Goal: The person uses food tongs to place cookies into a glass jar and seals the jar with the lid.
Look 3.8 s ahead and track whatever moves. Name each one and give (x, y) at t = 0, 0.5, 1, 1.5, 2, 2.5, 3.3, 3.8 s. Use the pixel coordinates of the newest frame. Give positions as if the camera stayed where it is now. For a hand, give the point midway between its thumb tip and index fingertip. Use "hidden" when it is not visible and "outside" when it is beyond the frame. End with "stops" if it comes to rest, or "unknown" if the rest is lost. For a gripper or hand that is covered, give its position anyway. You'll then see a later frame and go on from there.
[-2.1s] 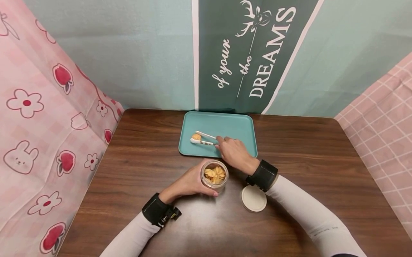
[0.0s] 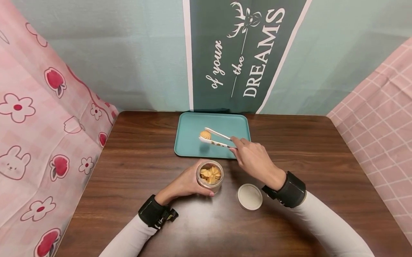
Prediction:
white-tipped metal food tongs: (225, 142) (230, 144) (231, 148) (235, 153) (239, 161) (241, 172) (242, 179) (250, 166)
golden swirl cookie: (205, 135) (208, 136) (208, 140) (210, 143) (212, 152) (212, 163) (211, 172) hidden
right hand: (235, 144) (240, 147) (243, 152) (247, 157) (250, 165) (251, 176) (251, 181) (259, 170)

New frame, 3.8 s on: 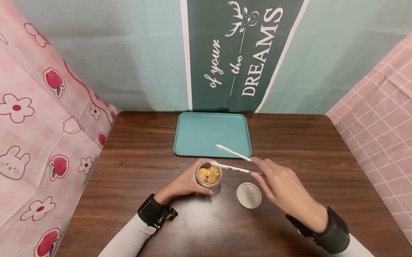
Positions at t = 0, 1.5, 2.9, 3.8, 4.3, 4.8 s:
white-tipped metal food tongs: (248, 166) (262, 156) stops
right hand: (257, 169) (270, 158) (271, 164) (269, 164) (250, 186) (244, 199)

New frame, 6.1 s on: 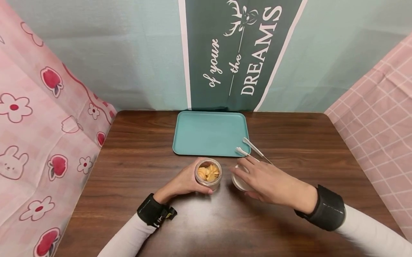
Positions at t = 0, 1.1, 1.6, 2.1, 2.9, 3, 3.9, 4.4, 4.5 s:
round white jar lid: (244, 178) (207, 172) stops
right hand: (243, 184) (208, 178) (206, 178) (203, 175) (207, 179) (208, 179) (206, 174) (204, 179) (205, 182)

